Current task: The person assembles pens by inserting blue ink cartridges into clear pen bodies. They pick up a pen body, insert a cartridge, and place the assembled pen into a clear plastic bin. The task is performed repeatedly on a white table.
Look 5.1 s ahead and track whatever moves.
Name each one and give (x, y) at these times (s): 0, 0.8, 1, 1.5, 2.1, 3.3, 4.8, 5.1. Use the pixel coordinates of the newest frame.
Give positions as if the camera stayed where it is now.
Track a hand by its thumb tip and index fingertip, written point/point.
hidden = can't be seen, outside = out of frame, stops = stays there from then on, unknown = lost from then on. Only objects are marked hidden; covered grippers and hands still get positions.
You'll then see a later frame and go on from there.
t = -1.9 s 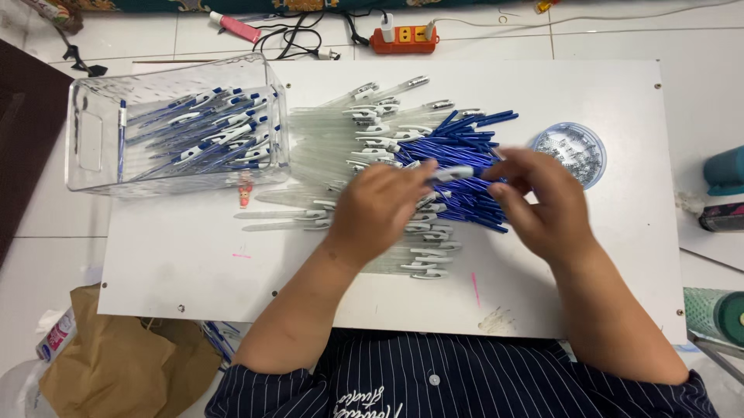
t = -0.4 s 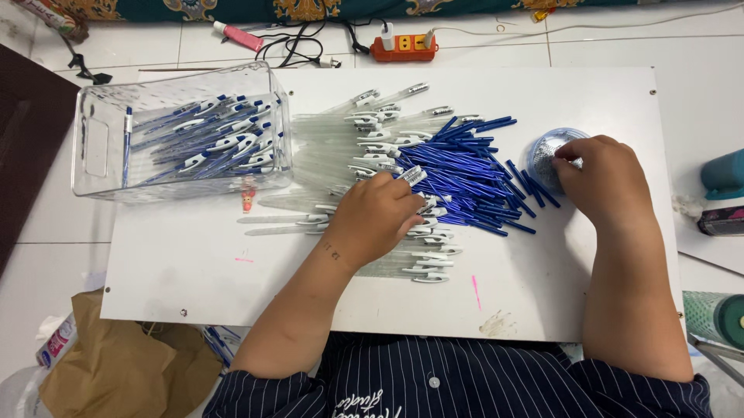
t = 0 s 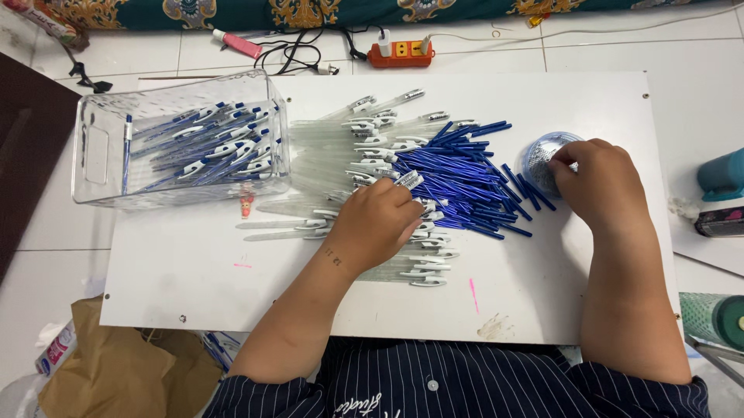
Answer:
clear pen body with white clip: (421, 208) (426, 218) (427, 218) (427, 217) (434, 216) (440, 224) (415, 199) (418, 200)
small metal spring: hidden hidden hidden (554, 164) (523, 159) (456, 217) hidden hidden
left hand: (416, 219)/(410, 217) (419, 221)/(420, 219) (418, 221)/(422, 221) (426, 225)/(432, 214) (426, 223)/(445, 208) (437, 231)/(448, 213) (422, 206)/(427, 184) (425, 206)/(430, 185)
right hand: (558, 163)/(557, 164) (553, 162)/(555, 166) (557, 159)/(558, 164) (558, 166)/(555, 163) (538, 166)/(524, 156) (463, 217)/(448, 206) (489, 198)/(485, 189) (496, 190)/(491, 180)

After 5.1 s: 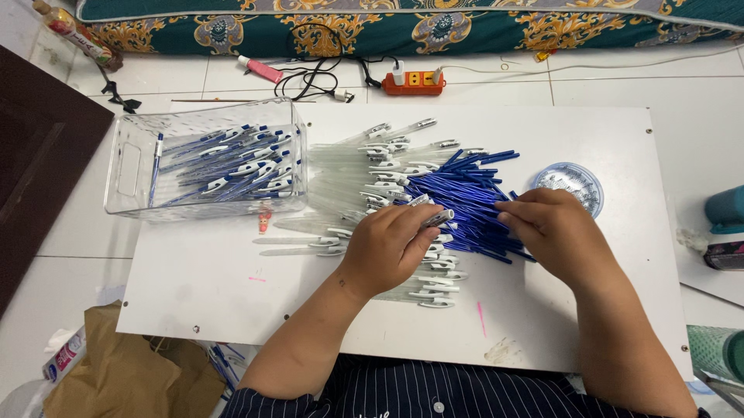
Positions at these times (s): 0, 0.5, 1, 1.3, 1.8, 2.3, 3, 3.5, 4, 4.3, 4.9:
clear pen body with white clip: (430, 221) (436, 227) (438, 231) (446, 238) (448, 239) (393, 203) (421, 216) (429, 219) (437, 222) (436, 221) (444, 236)
blue ink cartridge: (477, 209) (511, 217) (508, 215) (495, 226) hidden hidden hidden hidden hidden hidden hidden
dark blue pen plunger: hidden hidden hidden hidden hidden hidden (520, 209) (520, 209) (517, 200) (515, 195) (478, 236)
left hand: (436, 227)/(442, 207) (443, 237)/(446, 217) (444, 240)/(449, 223) (449, 247)/(455, 230) (450, 249)/(458, 228) (405, 213)/(395, 191) (430, 227)/(428, 203) (434, 231)/(435, 209) (437, 234)/(442, 212) (437, 232)/(445, 212) (442, 243)/(454, 224)
right hand: (505, 214)/(500, 204) (579, 195)/(557, 207) (576, 191)/(559, 207) (537, 206)/(529, 220) (478, 242)/(482, 234) (566, 206)/(572, 200) (578, 194)/(586, 187) (584, 199)/(576, 196) (526, 204)/(528, 195) (521, 197)/(523, 193) (481, 245)/(475, 236)

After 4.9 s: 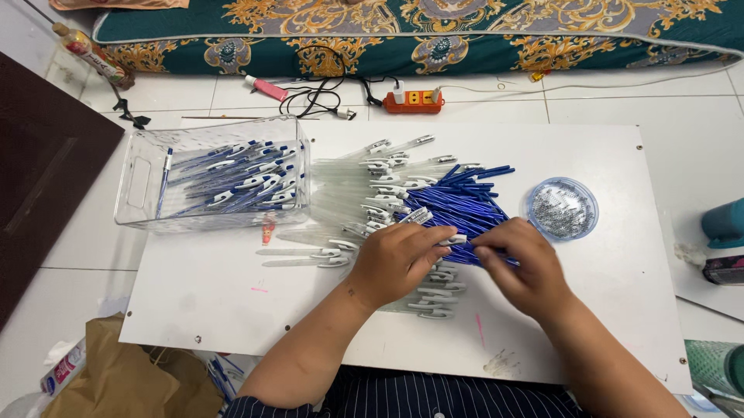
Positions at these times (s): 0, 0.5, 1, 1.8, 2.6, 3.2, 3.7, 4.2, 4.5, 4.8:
clear pen body with white clip: (444, 240) (445, 246) (443, 248) (446, 232) (335, 177) hidden hidden hidden hidden hidden
dark blue pen plunger: (477, 243) (471, 247) (465, 249) (494, 227) hidden hidden hidden hidden hidden hidden
clear pen body with white clip: hidden hidden hidden hidden hidden hidden (368, 229) (441, 223) (436, 226) (443, 234)
left hand: (442, 248)/(454, 229) (443, 253)/(456, 236) (440, 258)/(454, 228) (435, 245)/(439, 231) (332, 194)/(346, 176) (328, 223)/(350, 218) (357, 236)/(364, 231) (425, 228)/(442, 213) (426, 229)/(438, 218) (428, 236)/(443, 228)
right hand: (479, 250)/(473, 242) (478, 248)/(472, 242) (466, 247)/(461, 233) (504, 225)/(499, 216) (574, 201)/(576, 181) (591, 189)/(587, 185) (560, 211)/(557, 206) (565, 203)/(557, 197) (572, 202)/(569, 201) (562, 202)/(558, 204)

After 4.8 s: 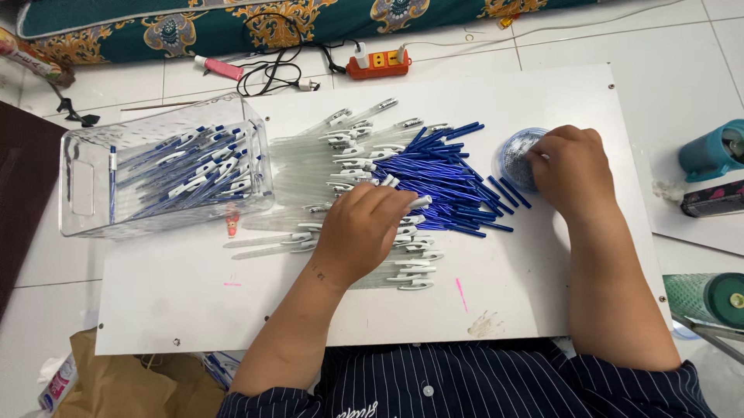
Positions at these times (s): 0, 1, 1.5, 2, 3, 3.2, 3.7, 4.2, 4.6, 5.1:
clear pen body with white clip: (413, 204) (420, 210) (420, 211) (352, 177) (376, 191) (381, 188) (397, 193) (403, 196) (408, 199) (402, 192)
small metal spring: (529, 157) (444, 207) (443, 210) hidden hidden hidden hidden hidden hidden hidden
blue ink cartridge: hidden hidden hidden hidden (454, 188) (455, 179) (477, 171) (475, 174) (432, 193) hidden
left hand: (398, 208)/(412, 198) (413, 216)/(423, 199) (415, 218)/(425, 202) (363, 181)/(355, 161) (386, 192)/(382, 171) (389, 194)/(387, 172) (399, 200)/(402, 182) (405, 205)/(407, 187) (407, 208)/(413, 188) (399, 204)/(403, 183)
right hand: (537, 154)/(533, 157) (451, 211)/(445, 205) (449, 208)/(443, 202) (484, 168)/(486, 154) (467, 190)/(465, 184) (480, 176)/(476, 172) (546, 147)/(539, 155) (537, 149)/(531, 159) (493, 182)/(473, 162) (486, 174)/(484, 168)

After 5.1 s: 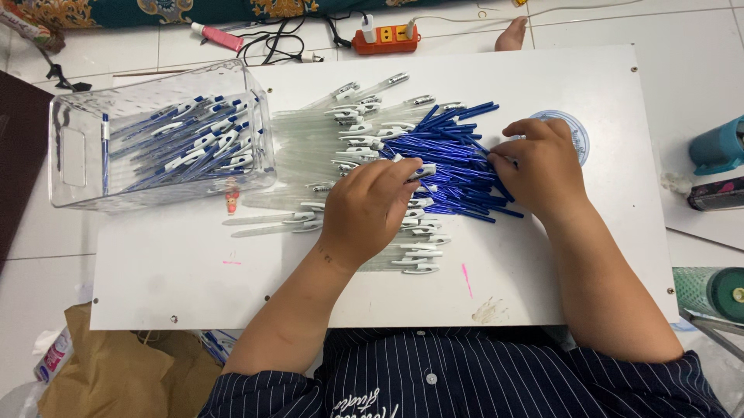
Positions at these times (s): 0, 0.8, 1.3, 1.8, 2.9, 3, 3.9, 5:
clear pen body with white clip: (415, 172) (420, 178) (423, 181) (431, 189) (435, 183) (437, 183) (435, 180) hidden
dark blue pen plunger: (486, 153) (476, 169) (470, 174) (471, 183) (488, 176) (489, 176) (490, 172) hidden
left hand: (411, 184)/(418, 162) (421, 189)/(424, 167) (423, 191)/(426, 172) (430, 199)/(434, 179) (423, 192)/(425, 178) (423, 194)/(425, 178) (418, 190)/(422, 176) (353, 166)/(366, 155)
right hand: (500, 157)/(499, 150) (500, 170)/(493, 168) (503, 173)/(495, 171) (493, 179)/(491, 186) (494, 178)/(492, 175) (497, 177)/(493, 173) (503, 178)/(496, 161) (556, 150)/(551, 138)

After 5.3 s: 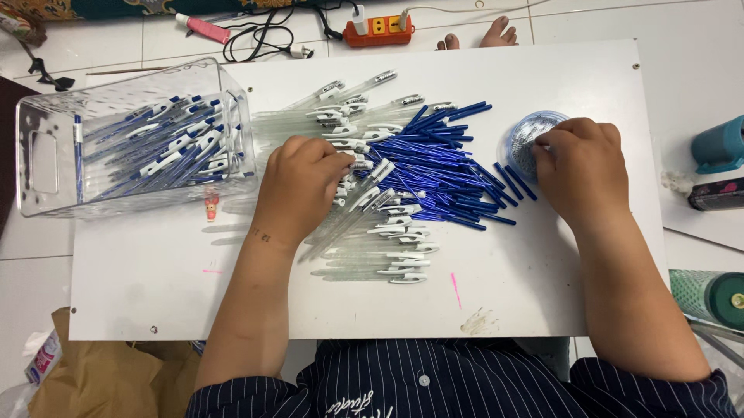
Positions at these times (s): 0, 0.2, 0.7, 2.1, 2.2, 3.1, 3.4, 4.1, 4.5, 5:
clear pen body with white clip: (346, 160) (345, 171) (387, 178) (396, 187) (401, 191) (398, 190) (399, 190) (386, 177) (383, 174) (380, 173)
small metal spring: hidden hidden hidden (506, 175) (453, 198) (426, 187) (426, 187) hidden hidden hidden
blue ink cartridge: hidden hidden hidden hidden hidden hidden hidden (418, 207) (422, 198) (483, 159)
left hand: (338, 171)/(350, 163) (340, 169)/(350, 165) (371, 184)/(384, 170) (372, 193)/(395, 177) (383, 196)/(402, 179) (386, 197)/(400, 179) (384, 199)/(399, 182) (374, 191)/(384, 169) (369, 188)/(381, 167) (364, 182)/(376, 162)
right hand: (542, 148)/(539, 142) (542, 145)/(545, 139) (552, 143)/(548, 125) (511, 172)/(511, 172) (461, 195)/(455, 191) (434, 183)/(431, 178) (437, 183)/(433, 178) (422, 209)/(427, 194) (437, 203)/(440, 197) (534, 148)/(540, 156)

